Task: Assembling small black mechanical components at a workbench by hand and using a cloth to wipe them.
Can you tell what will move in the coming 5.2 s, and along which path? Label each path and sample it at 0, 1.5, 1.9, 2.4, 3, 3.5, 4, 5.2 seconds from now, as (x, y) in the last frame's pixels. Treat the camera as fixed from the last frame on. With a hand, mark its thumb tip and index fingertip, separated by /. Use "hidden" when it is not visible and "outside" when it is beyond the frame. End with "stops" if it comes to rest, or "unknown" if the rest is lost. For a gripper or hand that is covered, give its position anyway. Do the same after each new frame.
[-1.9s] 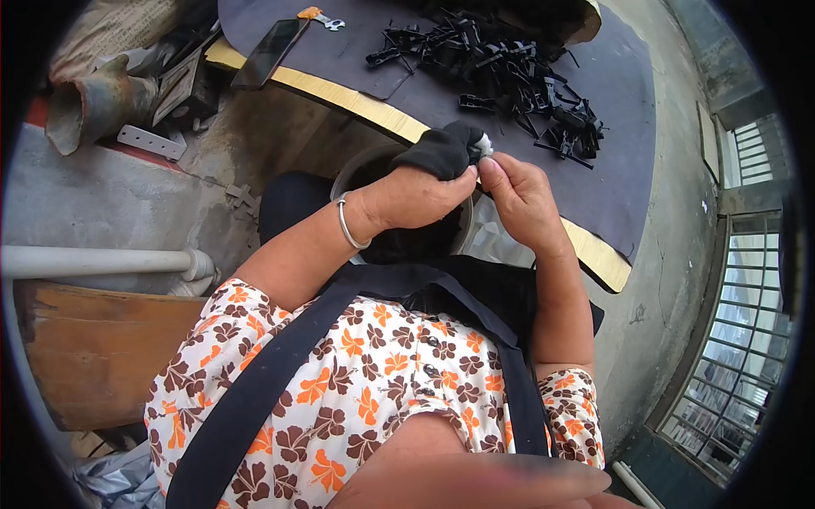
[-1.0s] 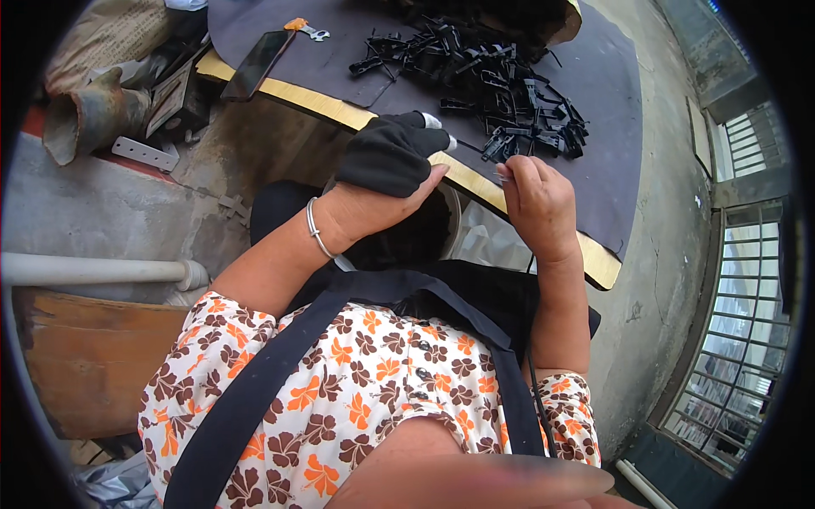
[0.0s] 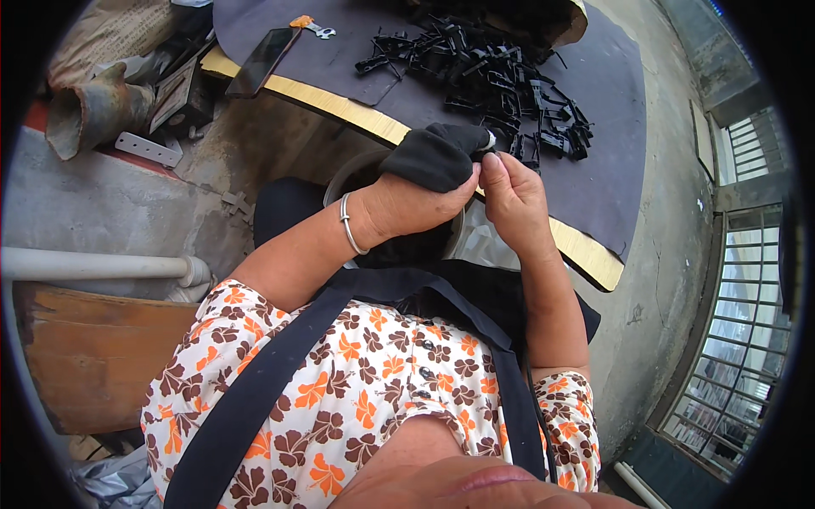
black plastic clip: (488, 153) (460, 171) hidden hidden hidden hidden hidden hidden
black plastic clip: (526, 148) (526, 148) (523, 151) (521, 150) (511, 166) (497, 169) (481, 160) hidden
small thin metal blade: hidden hidden hidden hidden (510, 193) (502, 183) (494, 174) hidden
left hand: (474, 165)/(482, 145) (458, 193)/(462, 184) (454, 182)/(460, 154) (495, 180)/(507, 166) (495, 172)/(502, 157) (488, 184)/(494, 161) (483, 175)/(483, 154) (435, 168)/(442, 142)
right hand: (485, 157)/(473, 177) (454, 180)/(452, 194) (528, 151)/(541, 149) (522, 149)/(528, 152) (485, 182)/(492, 183) (501, 171)/(498, 187) (487, 182)/(486, 174) (555, 157)/(563, 139)

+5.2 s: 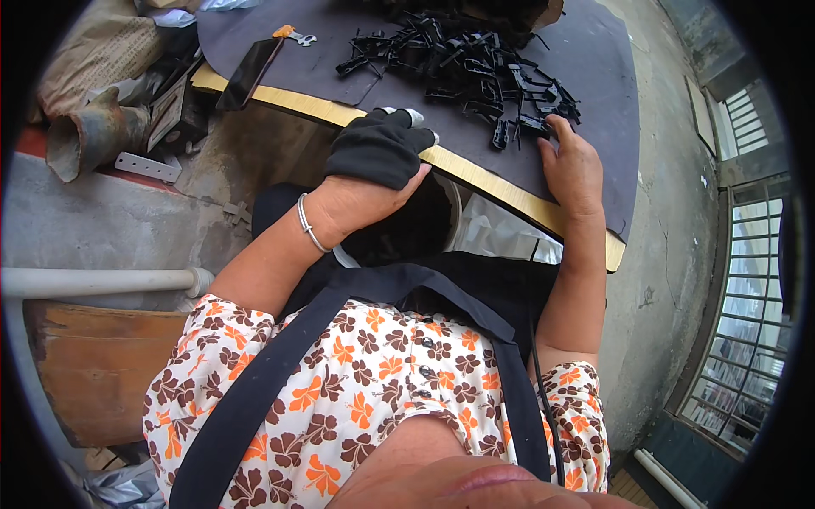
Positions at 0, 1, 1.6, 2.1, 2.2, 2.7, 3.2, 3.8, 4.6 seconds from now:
black plastic clip: (503, 132) (455, 121) (472, 168) (472, 158) (471, 151) (464, 156) (439, 210) (476, 200) hidden
black plastic clip: hidden (495, 132) (495, 132) (495, 132) (495, 132) (495, 132) (495, 132) (495, 132) (493, 151)
black plastic clip: hidden (520, 138) (512, 135) (504, 134) stops
left hand: (420, 161)/(424, 134) (450, 124)/(459, 96) (462, 148)/(477, 150) (476, 174)/(474, 169) (467, 165)/(470, 146) (463, 168)/(464, 157) (430, 192)/(446, 160) (477, 208)/(485, 188) (452, 142)/(470, 152)
right hand: (543, 138)/(550, 119) (524, 144)/(539, 123) (497, 153)/(484, 141) (477, 150)/(487, 160) (483, 150)/(489, 165) (465, 159)/(465, 174) (445, 239)/(454, 226) (484, 210)/(483, 229) (506, 164)/(509, 136)

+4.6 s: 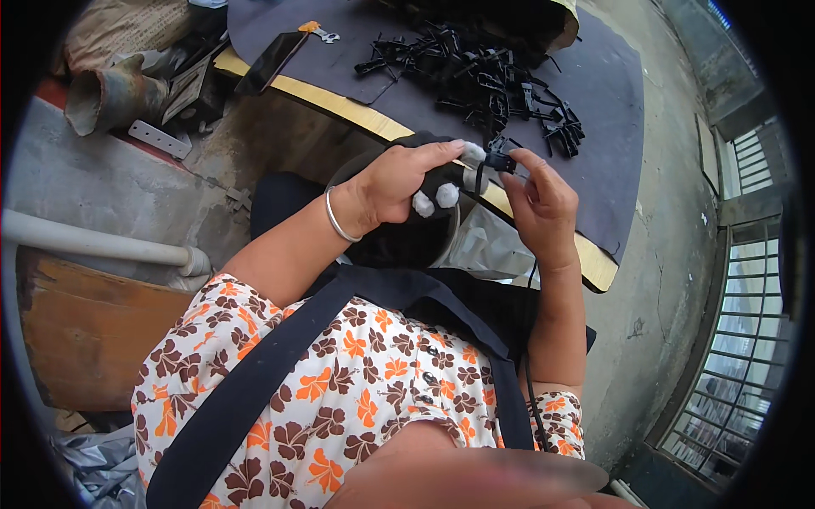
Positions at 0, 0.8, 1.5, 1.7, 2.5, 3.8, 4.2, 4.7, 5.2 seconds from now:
black plastic clip: (499, 162) (472, 172) (452, 148) (468, 170) hidden hidden hidden hidden hidden
black plastic clip: (497, 144) (497, 144) (497, 144) (497, 144) (498, 147) (475, 165) (459, 141) (470, 165) (462, 168)
left hand: (460, 148)/(476, 160) (472, 184)/(476, 165) (451, 161)/(464, 144) (465, 183)/(480, 158) (418, 166)/(428, 145) (470, 180)/(474, 159) (466, 163)/(466, 140) (465, 180)/(476, 165) (444, 190)/(447, 175)
right hand: (510, 176)/(516, 149) (481, 177)/(478, 191) (483, 182)/(483, 179) (473, 181)/(477, 185) (483, 148)/(512, 154) (480, 170)/(479, 189) (483, 170)/(479, 174) (481, 171)/(484, 178) (491, 162)/(493, 175)

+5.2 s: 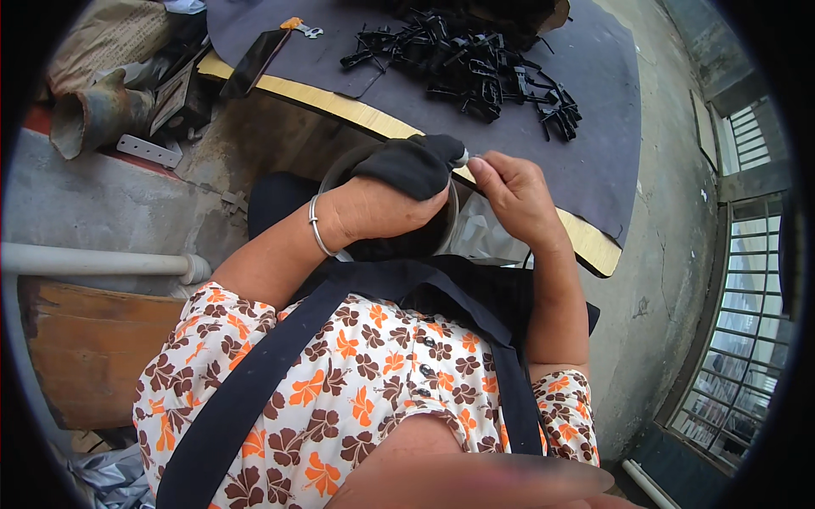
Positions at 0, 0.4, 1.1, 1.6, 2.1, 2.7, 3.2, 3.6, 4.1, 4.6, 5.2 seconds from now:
black plastic clip: hidden (524, 132) (529, 138) (477, 176) (449, 206) (446, 184) (455, 204) (448, 214) hidden hidden (429, 177)
left hand: (443, 183)/(445, 168) (450, 156)/(462, 136) (486, 143)/(503, 119) (473, 187)/(483, 166) (448, 223)/(451, 202) (448, 201)/(445, 194) (449, 220)/(459, 189) (447, 226)/(455, 208) (396, 232)/(409, 217) (410, 228)/(414, 217) (421, 198)/(432, 172)
right hand: (489, 152)/(492, 165) (529, 147)/(536, 135) (523, 157)/(543, 145) (484, 182)/(489, 167) (455, 205)/(459, 215) (459, 210)/(457, 213) (456, 214)/(462, 220) (451, 221)/(456, 238) (461, 219)/(475, 234) (452, 222)/(466, 229) (435, 179)/(440, 196)

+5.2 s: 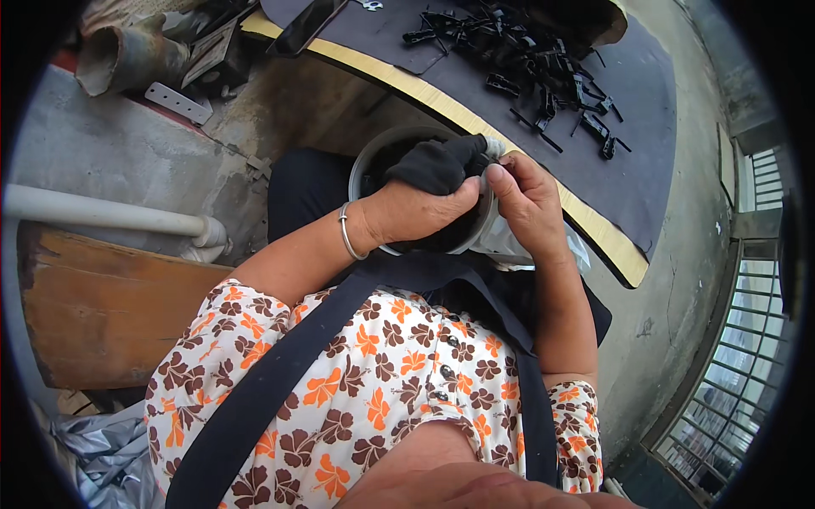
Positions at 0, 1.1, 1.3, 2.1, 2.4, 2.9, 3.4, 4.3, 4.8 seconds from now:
black plastic clip: (545, 109) (545, 109) (545, 109) (545, 109) (543, 125) (501, 124) (508, 150) (503, 153) (490, 162)
left hand: (474, 182)/(487, 157) (481, 164)/(497, 140) (486, 168)/(499, 150) (474, 182)/(476, 168) (477, 144)/(478, 133) (495, 131)/(503, 132) (502, 169)/(501, 154) (499, 170)/(510, 152) (474, 182)/(487, 167)
right hand: (491, 165)/(492, 182) (491, 171)/(494, 171) (497, 165)/(500, 180) (490, 169)/(499, 185) (546, 155)/(555, 151) (502, 174)/(516, 166) (510, 160)/(512, 176) (504, 168)/(508, 175) (503, 163)/(508, 175)

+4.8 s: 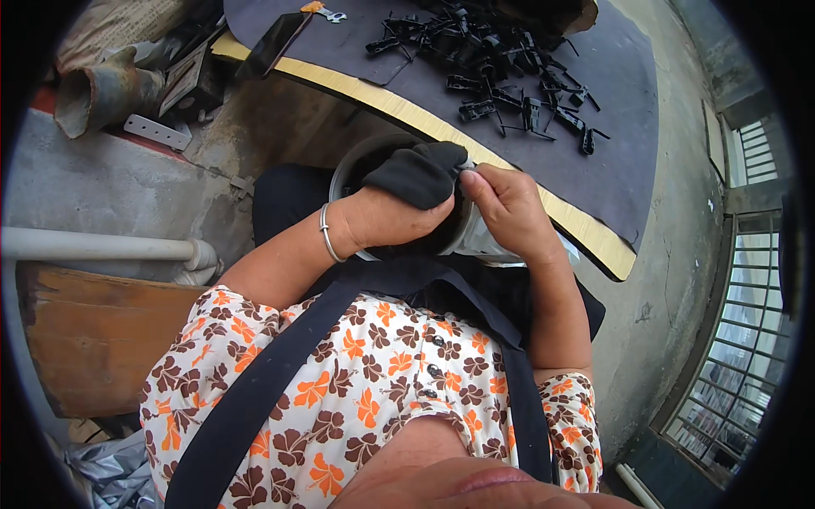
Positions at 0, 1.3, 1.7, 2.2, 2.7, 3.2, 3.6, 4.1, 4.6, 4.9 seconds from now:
black plastic clip: (531, 113) (482, 154) (476, 156) (475, 159) (456, 163) hidden hidden hidden hidden hidden
black plastic clip: (476, 111) (476, 111) (476, 111) (476, 111) (476, 111) (489, 139) (481, 138) (468, 138) (480, 188) (470, 157)
left hand: (446, 189)/(458, 173) (473, 169)/(477, 156) (466, 171)/(463, 165) (466, 166)/(478, 144) (449, 180)/(454, 165) (443, 148)/(468, 125) (471, 175)/(498, 160) (480, 149)/(479, 136) (478, 176)/(490, 162) (464, 174)/(479, 149)
right hand: (475, 167)/(482, 178) (482, 163)/(484, 178) (473, 165)/(469, 176) (484, 168)/(486, 167) (458, 169)/(466, 186) (522, 141)/(523, 134) (519, 158)/(522, 161) (474, 174)/(487, 166) (485, 160)/(497, 164) (486, 161)/(489, 172)

